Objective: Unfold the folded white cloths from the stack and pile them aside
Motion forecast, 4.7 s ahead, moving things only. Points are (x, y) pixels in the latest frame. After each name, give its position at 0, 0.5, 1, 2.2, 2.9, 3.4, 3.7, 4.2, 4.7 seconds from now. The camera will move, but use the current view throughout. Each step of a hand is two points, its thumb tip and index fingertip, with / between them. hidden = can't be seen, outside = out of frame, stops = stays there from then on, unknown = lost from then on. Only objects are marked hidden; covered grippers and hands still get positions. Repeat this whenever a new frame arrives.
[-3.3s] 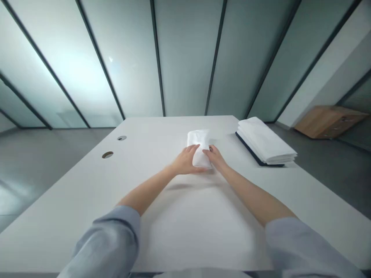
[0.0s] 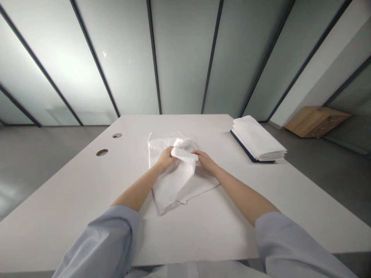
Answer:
white cloth: (180, 170) (170, 143) (166, 164) (175, 167) (120, 161) (97, 166) stops
white cloth: (259, 136) (259, 136) (259, 136) (259, 136) (259, 136) (259, 136) (259, 136) (253, 131) (180, 148)
left hand: (179, 157)/(180, 153) (126, 138)/(128, 136) unknown
right hand: (192, 155)/(188, 157) (205, 155)/(208, 153) (178, 183)/(177, 181) (206, 143)/(199, 148) (208, 147)/(207, 151) (209, 147)/(207, 150) (229, 135)/(228, 134) (264, 134)/(264, 132) (189, 160)/(187, 155)

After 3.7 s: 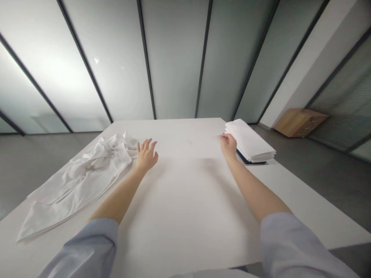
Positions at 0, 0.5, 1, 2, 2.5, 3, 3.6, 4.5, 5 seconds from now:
white cloth: (250, 138) (244, 134) (175, 153) (171, 156) (179, 164) (181, 170) (183, 166) (187, 178) (131, 137)
left hand: (155, 153)/(156, 143) (168, 161)/(168, 153) (179, 174)/(175, 158) (150, 150)/(140, 145) (174, 167)/(169, 158) (175, 170)/(178, 163) (170, 161)/(171, 158) (181, 180)/(182, 162) (128, 137)/(122, 131)
right hand: (222, 138)/(220, 137) (254, 137)/(254, 134) (184, 165)/(182, 160) (195, 161)/(195, 158) (203, 156)/(204, 155) (180, 165)/(178, 170) (193, 161)/(194, 156) (182, 164)/(179, 167) (210, 147)/(209, 151)

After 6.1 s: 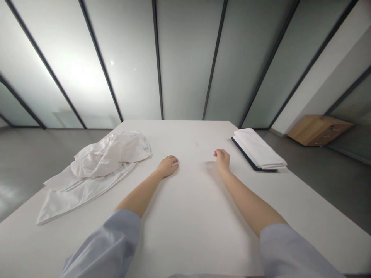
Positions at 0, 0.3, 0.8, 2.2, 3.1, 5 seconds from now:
white cloth: (259, 148) (259, 148) (255, 147) (182, 154) (177, 147) (197, 163)
left hand: (177, 165)/(178, 162) (177, 165)/(179, 163) (178, 166)/(179, 163) (184, 172)/(186, 165) (153, 140)/(152, 138) unknown
right hand: (217, 150)/(215, 154) (248, 144)/(247, 142) (265, 150)/(267, 153) (203, 159)/(201, 159) (200, 158)/(200, 160) (215, 156)/(217, 156)

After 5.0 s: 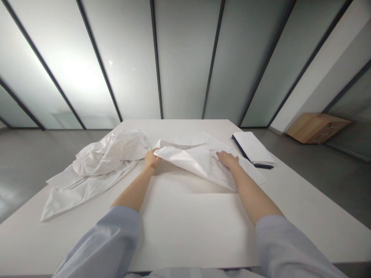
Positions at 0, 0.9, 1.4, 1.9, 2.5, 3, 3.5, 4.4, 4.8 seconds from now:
white cloth: (197, 161) (192, 170) (170, 142) (127, 147) stops
white cloth: (253, 147) (253, 147) (253, 147) (253, 147) (253, 147) (253, 147) (251, 147) (192, 152) (192, 152)
right hand: (215, 153)/(216, 154) (194, 159)/(192, 165) (218, 150)/(215, 154) (213, 151)/(212, 155) (211, 152)/(210, 157) (221, 148)/(220, 149) (258, 156)/(265, 156) (200, 158)/(200, 153) (194, 158)/(196, 162)

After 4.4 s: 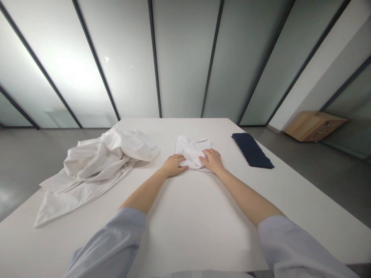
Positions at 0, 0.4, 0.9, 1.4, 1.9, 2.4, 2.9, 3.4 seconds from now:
white cloth: (193, 152) (193, 153) (191, 155) (187, 152) (197, 161) (197, 163) (197, 166) (203, 160)
left hand: (187, 168)/(186, 160) (192, 174)/(188, 152) (174, 149)/(177, 148) unknown
right hand: (200, 158)/(201, 153) (195, 158)/(197, 162) (209, 152)/(207, 153) (201, 159)/(202, 156) (214, 156)/(217, 153) (197, 158)/(195, 160) (201, 159)/(197, 158) (216, 151)/(218, 154)

